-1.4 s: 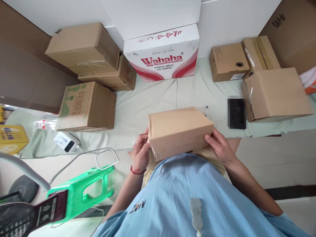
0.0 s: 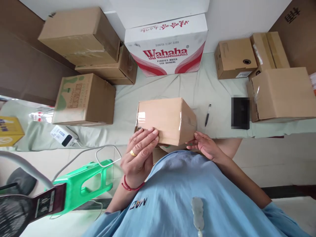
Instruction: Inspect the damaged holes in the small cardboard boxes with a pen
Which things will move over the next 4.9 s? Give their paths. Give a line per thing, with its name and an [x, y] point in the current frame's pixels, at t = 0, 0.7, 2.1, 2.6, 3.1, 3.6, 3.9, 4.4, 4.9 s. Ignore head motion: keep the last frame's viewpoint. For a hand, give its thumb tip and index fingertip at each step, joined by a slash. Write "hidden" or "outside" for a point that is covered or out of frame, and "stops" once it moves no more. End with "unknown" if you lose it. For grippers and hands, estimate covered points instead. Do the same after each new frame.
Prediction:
small cardboard box with a corner hole: [165, 121] [183, 128] [183, 134] stops
pen: [208, 115] [209, 111] [161, 110] [165, 108] [171, 108] [170, 115] [173, 114] [176, 109] [178, 107]
left hand: [153, 145]/[163, 141] [179, 162]/[176, 148] [171, 143]/[174, 145] stops
right hand: [195, 132]/[190, 135] [205, 118]/[208, 119] [163, 119]/[163, 120] [165, 116]/[165, 118] [171, 117]/[171, 118] [168, 125]/[170, 127] [166, 124]/[168, 126] [169, 118]/[171, 120] [169, 117]/[170, 119]

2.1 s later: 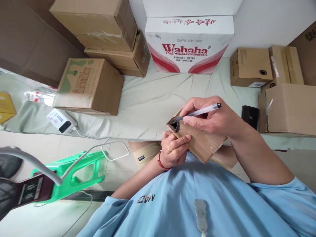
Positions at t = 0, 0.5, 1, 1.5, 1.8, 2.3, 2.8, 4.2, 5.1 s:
small cardboard box with a corner hole: [197, 137] [198, 136] [197, 136] [198, 137] [198, 137] [198, 136] [198, 136] [198, 130] [195, 118]
pen: [198, 112] [199, 109] [204, 110] [201, 118] [202, 117] [203, 111] [203, 110] [227, 130] [227, 130]
left hand: [183, 144]/[188, 147] [183, 144]/[188, 148] [183, 144]/[188, 147] [183, 144]/[188, 147] [184, 144]/[188, 147] [184, 144]/[187, 147] [183, 144]/[187, 148] [202, 159]/[191, 147] [165, 125]/[169, 114]
right hand: [184, 119]/[183, 120] [186, 117]/[185, 119] [192, 119]/[193, 120] [188, 127]/[191, 129] [187, 126]/[190, 128] [191, 120]/[193, 122] [190, 119]/[192, 120] [231, 123]/[244, 113] [234, 128]/[251, 129]

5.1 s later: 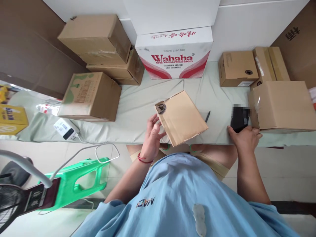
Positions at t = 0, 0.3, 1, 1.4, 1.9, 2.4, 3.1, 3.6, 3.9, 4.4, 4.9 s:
small cardboard box with a corner hole: [181, 118] [183, 120] [189, 122] [185, 98] [188, 82] [201, 86] [223, 93] [214, 85] [203, 85] [207, 85] [198, 80]
black smartphone: [240, 119] [236, 122] [218, 111] [206, 84] [207, 96] [210, 98] [265, 110] [265, 136] [234, 128] [230, 130] [242, 134]
right hand: [228, 128]/[245, 127] [225, 132]/[242, 129] [214, 127]/[212, 111] [200, 101]/[205, 88] [194, 118]/[217, 94] [195, 119]/[221, 96] [233, 127]/[270, 113] [241, 145]/[273, 138] [222, 140]/[243, 128] [218, 140]/[237, 129] [229, 144]/[251, 133]

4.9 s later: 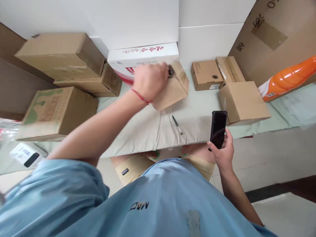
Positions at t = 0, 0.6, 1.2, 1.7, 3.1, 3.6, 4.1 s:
small cardboard box with a corner hole: [169, 87] [175, 113] [157, 118] [146, 119] [135, 114] [150, 117] [124, 123]
black smartphone: [218, 130] [209, 119] [202, 115] [168, 111] [152, 126] [174, 116] [215, 121]
left hand: [168, 71]/[167, 77] [153, 113]/[159, 111] [139, 106]/[143, 109] [152, 135]/[149, 123] [157, 142]/[160, 130] [158, 140]/[156, 125] [84, 140]/[102, 130]
right hand: [207, 141]/[224, 128] [199, 138]/[215, 116] [193, 135]/[208, 108] [160, 135]/[178, 102] [147, 148]/[162, 117] [161, 140]/[185, 109] [206, 131]/[222, 121]

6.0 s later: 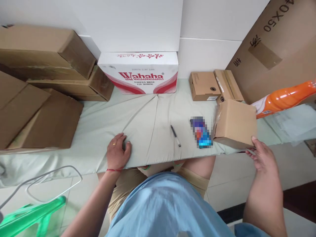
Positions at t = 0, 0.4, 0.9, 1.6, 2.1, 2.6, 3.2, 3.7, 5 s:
small taped cardboard box with a corner hole: [235, 123] [234, 125] [236, 128] [234, 127] [228, 125] [226, 126] [197, 176] [113, 162] [140, 139]
left hand: [129, 142]/[128, 137] [129, 142]/[128, 137] [129, 142]/[128, 138] [130, 143]/[128, 138] [134, 146]/[130, 139] [226, 135]/[223, 135] [180, 186]/[190, 157] [135, 157]/[139, 136] [148, 171]/[153, 146]
right hand: [252, 137]/[251, 141] [246, 138]/[244, 140] [246, 145]/[242, 147] [247, 146]/[242, 149] [248, 145]/[249, 149] [249, 145]/[243, 146] [231, 194]/[231, 177] [163, 171]/[165, 158] [188, 160]/[191, 147]

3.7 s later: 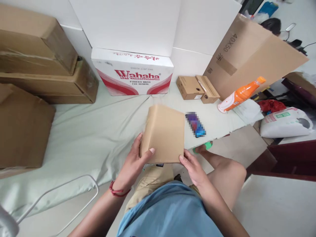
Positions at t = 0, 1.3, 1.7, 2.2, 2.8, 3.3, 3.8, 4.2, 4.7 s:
small taped cardboard box with a corner hole: [163, 134] [179, 125] [190, 132] [200, 144] [183, 131] [184, 125] [196, 131] [168, 121] [148, 113]
left hand: [154, 147]/[147, 132] [170, 157]/[168, 135] [191, 172]/[196, 148] [194, 190]/[202, 190] [174, 163]/[175, 146] [165, 153]/[164, 133] [193, 183]/[187, 149] [147, 143]/[144, 134] [121, 134]/[124, 138]
right hand: [181, 155]/[176, 147] [199, 142]/[196, 133] [213, 139]/[206, 138] unknown

